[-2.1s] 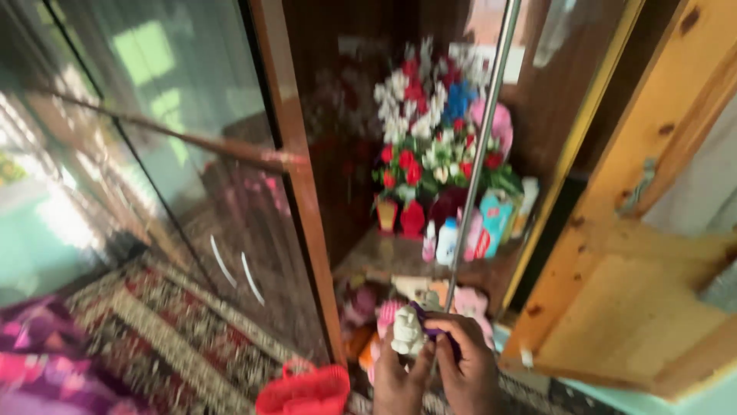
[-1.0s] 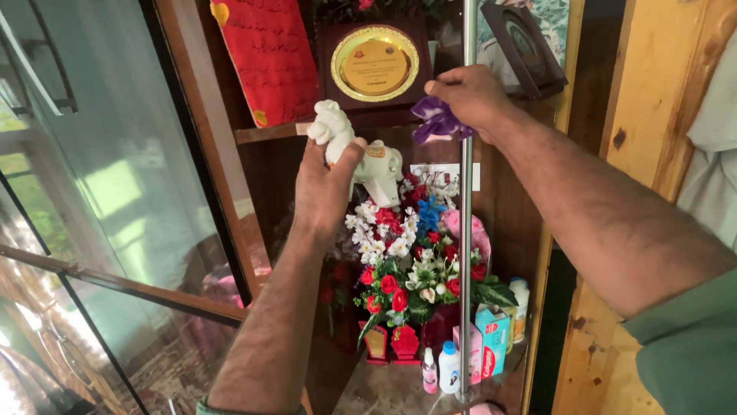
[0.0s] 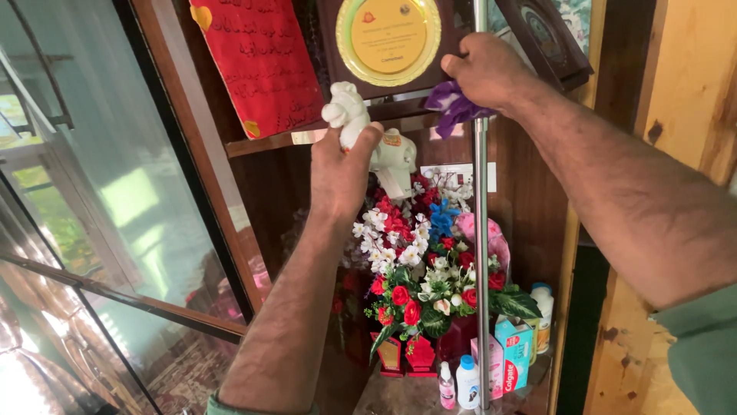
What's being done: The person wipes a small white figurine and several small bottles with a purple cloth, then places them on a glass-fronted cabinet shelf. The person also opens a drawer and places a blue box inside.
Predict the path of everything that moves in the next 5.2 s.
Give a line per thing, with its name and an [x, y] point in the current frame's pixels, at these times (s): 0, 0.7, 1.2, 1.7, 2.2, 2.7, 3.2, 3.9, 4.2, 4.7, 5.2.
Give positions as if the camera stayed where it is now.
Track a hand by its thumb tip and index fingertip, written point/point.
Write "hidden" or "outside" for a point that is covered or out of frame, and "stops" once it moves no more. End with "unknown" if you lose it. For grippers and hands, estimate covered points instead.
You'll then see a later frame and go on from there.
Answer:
white horse figurine: [371, 138] [385, 138] [362, 139] [289, 64] [309, 85] [302, 77] [310, 83] hidden hidden hidden hidden
purple cloth: [456, 107] [456, 109] [457, 111] [443, 105] [411, 165] [418, 201] [418, 205] hidden hidden hidden hidden
wooden plaque with gold plate: [388, 38] [397, 43] [401, 51] [403, 48] [389, 63] [389, 63] [389, 63] hidden hidden hidden hidden
left hand: [376, 130]/[368, 126] [386, 130]/[373, 128] [367, 134]/[352, 121] [315, 73]/[285, 66] [333, 96]/[297, 84] [330, 89]/[296, 94] [323, 119]/[268, 93] [389, 341]/[366, 294] outside outside unknown
right hand: [445, 62]/[462, 72] [444, 62]/[464, 77] [453, 64]/[471, 80] [440, 31]/[455, 54] [400, 97]/[412, 122] [404, 136]/[414, 155] [405, 137]/[408, 156] [405, 364]/[387, 316] outside outside unknown

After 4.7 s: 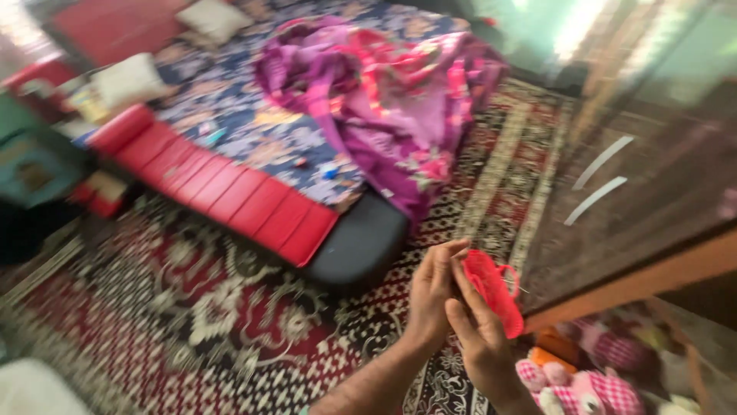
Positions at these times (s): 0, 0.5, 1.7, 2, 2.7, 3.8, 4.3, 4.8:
purple cloth: hidden [277, 300] [48, 211] [62, 183] [95, 159] [313, 188] [237, 164] [180, 205]
petroleum jelly jar with blue lid: [329, 173] [329, 173] [329, 173] [329, 173] [329, 173] [324, 172] [235, 156] [175, 191]
left hand: [441, 253]/[465, 247] [278, 305]/[282, 296] [41, 202]/[50, 201] [62, 176]/[68, 175] [101, 154]/[109, 164] [260, 178]/[263, 187] [245, 175]/[249, 167] [209, 162]/[219, 163]
right hand: [457, 303]/[456, 268] [293, 308]/[294, 297] [78, 187]/[69, 189] [74, 168]/[77, 169] [98, 147]/[104, 146] [316, 184]/[331, 173] [255, 142]/[245, 150] [180, 115]/[194, 117]

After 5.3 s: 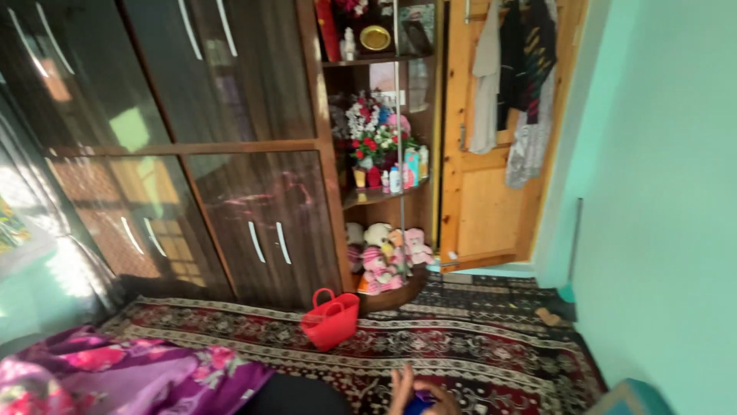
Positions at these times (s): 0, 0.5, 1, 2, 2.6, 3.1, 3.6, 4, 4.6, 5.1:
purple cloth: [428, 400] outside outside [430, 395] [470, 374] [480, 320] [474, 281] [450, 240] [438, 208] [452, 193]
petroleum jelly jar with blue lid: [416, 407] outside outside [393, 403] [438, 373] [458, 309] [452, 273] [434, 237] [427, 185] [433, 194]
left hand: [401, 377]/[412, 373] [414, 401]/[441, 399] outside/[387, 387] [409, 401]/[393, 379] [444, 368]/[432, 358] [458, 289]/[464, 290] [455, 264]/[453, 255] [438, 233]/[440, 231] [422, 189]/[427, 187] [435, 194]/[435, 191]
right hand: [409, 374]/[399, 365] outside/[433, 412] outside/[425, 405] [424, 391]/[410, 384] [463, 358]/[452, 355] [454, 332]/[463, 319] [459, 291]/[463, 280] [441, 246]/[442, 237] [436, 209]/[435, 198] [450, 191]/[442, 189]

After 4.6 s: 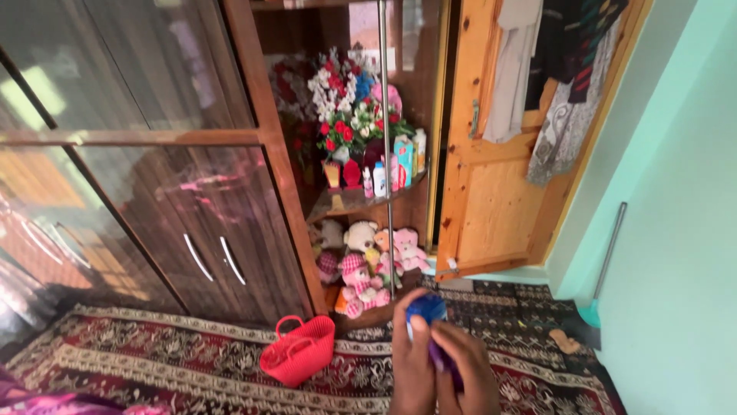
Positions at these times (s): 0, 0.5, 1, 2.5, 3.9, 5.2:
purple cloth: [446, 357] [471, 321] [478, 318] [484, 325] [492, 321] [495, 324]
petroleum jelly jar with blue lid: [425, 316] [437, 338] [445, 343] [453, 351] [457, 346] [461, 344]
left hand: [416, 318]/[423, 299] [440, 333]/[438, 312] [447, 333]/[445, 317] [452, 336]/[441, 305] [454, 332]/[427, 315] [458, 329]/[438, 324]
right hand: [441, 359]/[438, 333] [467, 320]/[450, 305] [478, 315]/[442, 313] [484, 320]/[446, 313] [486, 317]/[457, 313] [486, 315]/[456, 314]

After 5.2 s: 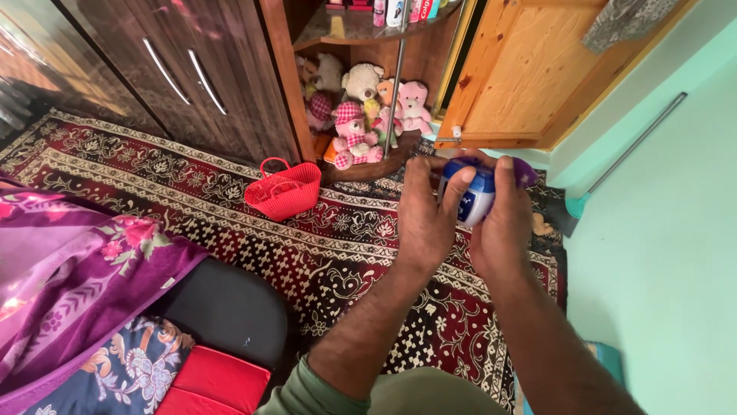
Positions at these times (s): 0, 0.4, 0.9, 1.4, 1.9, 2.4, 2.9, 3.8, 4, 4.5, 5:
purple cloth: [519, 173] [519, 172] [517, 172] [499, 178] [469, 166] [420, 213] [422, 192] [427, 145] [411, 107] [422, 44] [395, 23]
petroleum jelly jar with blue lid: [469, 191] [469, 192] [468, 193] [457, 182] [457, 213] [429, 188] [404, 166] [373, 96] [390, 50] outside outside
left hand: [473, 171]/[447, 166] [471, 172]/[445, 167] [470, 173]/[442, 167] [464, 177]/[449, 161] [446, 196]/[464, 201] [394, 186]/[441, 180] [387, 173]/[399, 155] [399, 132]/[385, 104] [385, 89]/[388, 73] [404, 20]/[382, 8] [356, 13]/[348, 3]
right hand: [512, 161]/[472, 157] [510, 159]/[471, 157] [509, 158]/[469, 158] [490, 176]/[464, 150] [466, 158]/[444, 152] [425, 224]/[418, 183] [421, 200]/[425, 168] [417, 143]/[397, 150] [406, 111]/[393, 117] [412, 36]/[407, 46] [384, 17]/[389, 23]

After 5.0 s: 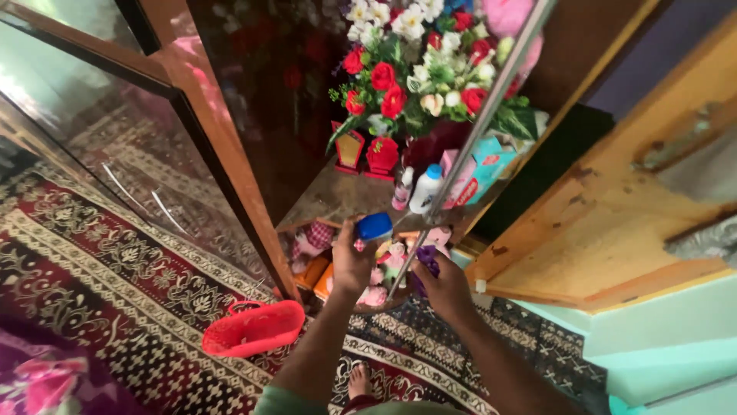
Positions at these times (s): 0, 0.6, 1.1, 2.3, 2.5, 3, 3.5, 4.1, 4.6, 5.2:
purple cloth: [425, 267] [425, 267] [401, 248] [432, 265] [433, 264] [439, 259] [438, 261] [436, 258] [431, 264] [429, 264]
petroleum jelly jar with blue lid: [373, 231] [377, 208] [367, 209] [375, 190] [375, 190] [375, 190] [375, 190] [375, 190] [376, 198] [390, 203]
small pink spray bottle: [403, 189] [403, 189] [403, 189] [418, 211] [419, 214] [419, 226] [423, 227] [416, 224] stops
left hand: [375, 235]/[367, 218] [379, 224]/[381, 206] [388, 234]/[371, 205] [421, 217]/[417, 205] [422, 221]/[418, 207] [426, 234]/[423, 211] [435, 236]/[424, 200] [419, 237]/[403, 190] [377, 228]/[372, 188] [397, 227]/[386, 203]
right hand: [412, 262]/[418, 258] [415, 261]/[418, 262] [391, 245]/[400, 230] [422, 258]/[426, 258] [424, 256]/[429, 255] [430, 253]/[434, 253] [429, 254]/[433, 253] [426, 254]/[431, 253] [421, 258]/[427, 257] [419, 259]/[424, 259]

